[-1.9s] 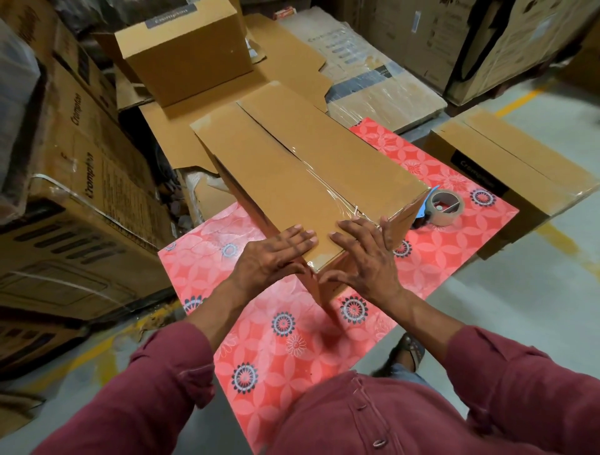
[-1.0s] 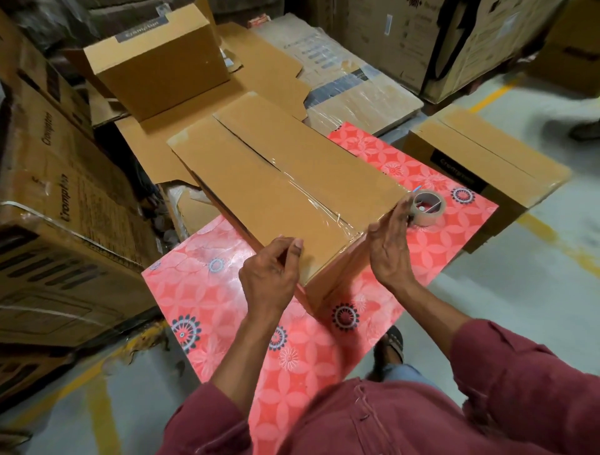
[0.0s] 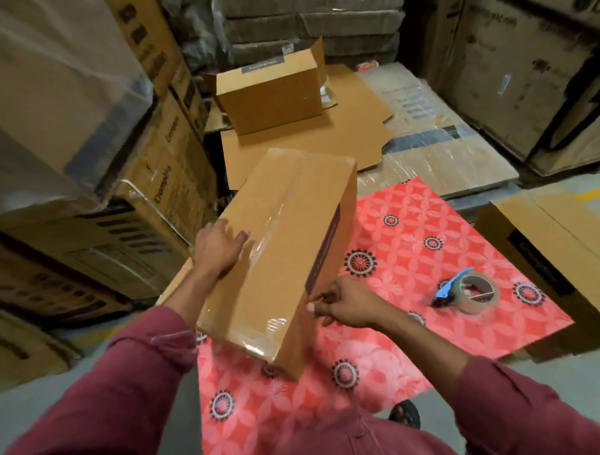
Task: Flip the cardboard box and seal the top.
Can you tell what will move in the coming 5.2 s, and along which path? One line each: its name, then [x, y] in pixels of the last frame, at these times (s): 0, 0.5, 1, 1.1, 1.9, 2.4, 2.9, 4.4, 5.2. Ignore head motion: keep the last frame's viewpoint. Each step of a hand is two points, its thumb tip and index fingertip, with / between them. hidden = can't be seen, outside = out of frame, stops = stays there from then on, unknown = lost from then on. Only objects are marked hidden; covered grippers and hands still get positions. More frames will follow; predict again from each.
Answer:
taped cardboard box: [274, 251] [260, 245] [264, 249] [269, 248] [299, 225] [297, 237] [305, 233] stops
blue tape dispenser with tape roll: [468, 292] [468, 292] [468, 292] [468, 292] [468, 292] [468, 292] [468, 292] [323, 261] [321, 294]
left hand: [247, 230]/[226, 223] [315, 264]/[292, 245] [207, 276]/[203, 261] [201, 268]/[186, 257] [276, 240]/[241, 238] [292, 264]/[254, 249] [382, 239]/[373, 232] [275, 271]/[302, 273] [266, 319]/[275, 319]
right hand: [314, 309]/[317, 314] [329, 219]/[314, 199] [291, 302]/[275, 289] [273, 304]/[256, 295] [355, 243]/[367, 224] [363, 260]/[375, 240] [454, 280]/[445, 267] [334, 273]/[296, 244] [335, 294]/[293, 273]

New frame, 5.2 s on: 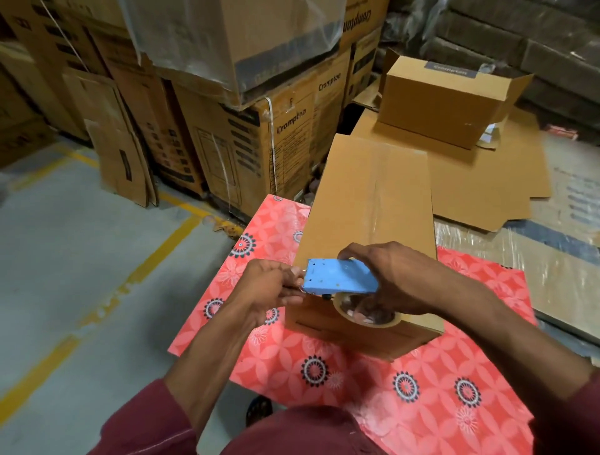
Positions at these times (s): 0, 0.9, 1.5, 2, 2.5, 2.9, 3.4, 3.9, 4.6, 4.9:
blue tape dispenser with tape roll: [352, 289] [356, 297] [349, 298] [340, 299] [342, 302] [346, 304] [451, 329] [466, 335] [522, 364] [495, 359]
left hand: [293, 274]/[300, 279] [283, 277]/[278, 288] [281, 289]/[280, 294] [281, 277]/[283, 288] [289, 291]/[299, 269] [298, 316]/[308, 285] [302, 317]/[306, 285] [399, 351]/[396, 306] [400, 354]/[400, 304] [411, 351]/[404, 310]
right hand: [363, 300]/[341, 256] [353, 315]/[346, 268] [337, 313]/[329, 260] [329, 320]/[338, 277] [324, 321]/[311, 271] [381, 316]/[341, 295] [464, 338]/[416, 315] [482, 341]/[435, 322] [543, 367]/[491, 348] [501, 356]/[468, 338]

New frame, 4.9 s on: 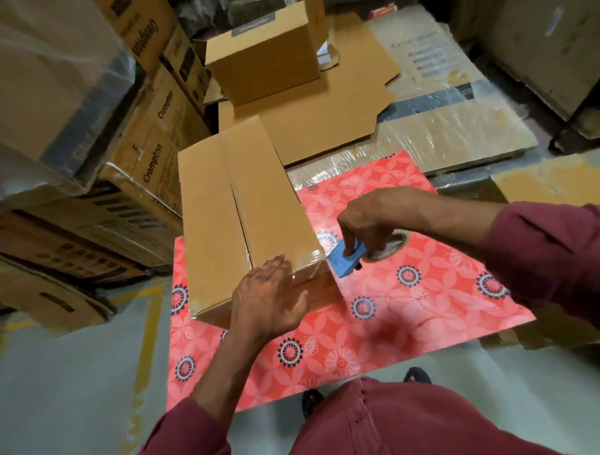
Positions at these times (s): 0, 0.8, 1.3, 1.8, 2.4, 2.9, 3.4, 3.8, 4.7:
blue tape dispenser with tape roll: [366, 251] [394, 274] [404, 277] [407, 273] stops
left hand: [303, 294]/[288, 265] [353, 289]/[336, 264] [342, 250]/[328, 262] [335, 235]/[328, 247] [329, 236]/[326, 248] [329, 236]/[337, 232] [329, 235]/[337, 233] [298, 241]/[304, 233] [186, 291]/[198, 281]
right hand: [366, 247]/[345, 249] [403, 265]/[380, 268] [405, 267]/[386, 274] [354, 285]/[341, 246] [289, 317]/[316, 272] [316, 253]/[319, 255] [311, 269]/[323, 245] [303, 277]/[331, 233] [257, 290]/[282, 237]

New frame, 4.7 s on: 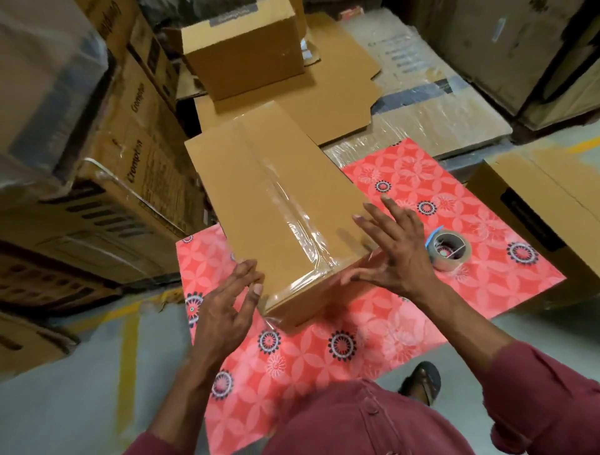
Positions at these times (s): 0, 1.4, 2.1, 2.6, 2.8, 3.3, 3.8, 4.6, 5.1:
left hand: [258, 284]/[263, 274] [270, 320]/[259, 270] [267, 315]/[258, 271] [278, 332]/[258, 270] [272, 322]/[260, 271] [263, 330]/[262, 277] [273, 321]/[259, 276] [254, 256]/[219, 244] [247, 236]/[241, 239]
right hand: [343, 273]/[359, 215] [283, 305]/[284, 274] [270, 315]/[279, 277] [273, 310]/[281, 276] [273, 308]/[282, 275] [276, 313]/[281, 275] [280, 306]/[282, 275] [334, 234]/[367, 241] [319, 213]/[327, 213]

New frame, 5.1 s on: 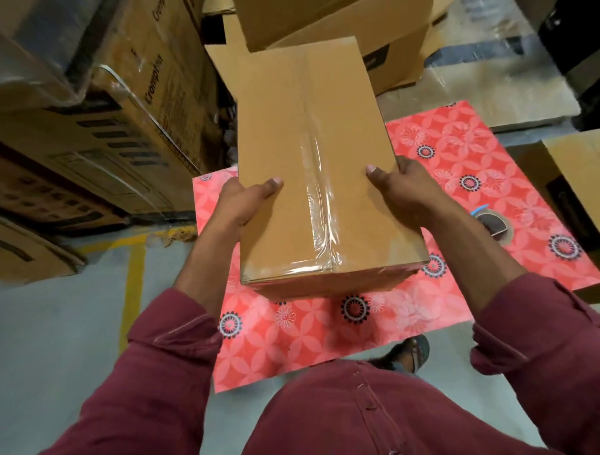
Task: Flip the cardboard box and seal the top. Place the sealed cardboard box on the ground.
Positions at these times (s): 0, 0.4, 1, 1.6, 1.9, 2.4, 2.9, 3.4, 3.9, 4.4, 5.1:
taped cardboard box: [321, 169] [389, 186] outside outside outside outside outside outside outside outside outside
left hand: [282, 180]/[273, 183] [330, 184]/[320, 186] outside outside outside outside outside outside outside outside outside
right hand: [365, 166]/[371, 169] [434, 176]/[430, 179] outside outside outside outside outside outside outside outside outside

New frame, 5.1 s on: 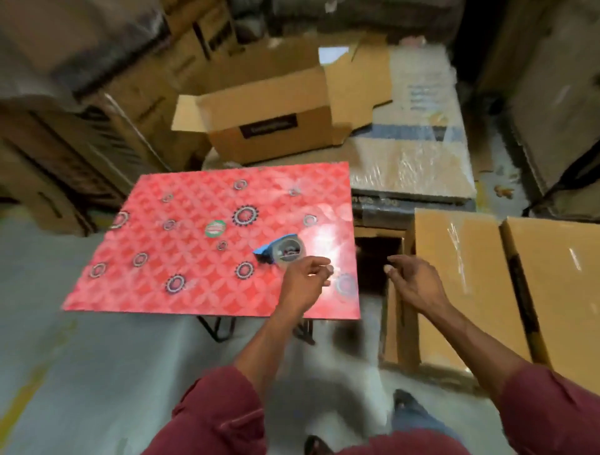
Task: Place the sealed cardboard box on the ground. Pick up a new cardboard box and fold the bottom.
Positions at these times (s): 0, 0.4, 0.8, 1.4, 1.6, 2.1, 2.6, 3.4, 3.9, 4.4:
open Crompton cardboard box: [267, 111] [267, 111] [267, 111] [294, 123] [302, 127] [285, 122] [241, 163] [235, 202] [247, 204] [238, 214]
left hand: [330, 273]/[332, 269] [219, 171]/[219, 168] [198, 124]/[199, 120] [218, 98]/[210, 79] [225, 109]/[220, 94] [183, 63]/[181, 67] [113, 154]/[107, 159] [54, 222]/[52, 220] [63, 203]/[30, 186] [164, 199]/[140, 188]
right hand: [386, 269]/[388, 264] [272, 168]/[273, 156] [235, 114]/[235, 101] [222, 95]/[224, 83] [224, 103]/[227, 90] [227, 89]/[229, 65] [157, 153]/[155, 137] [71, 243]/[95, 221] [81, 235]/[97, 224] [205, 182]/[215, 167]

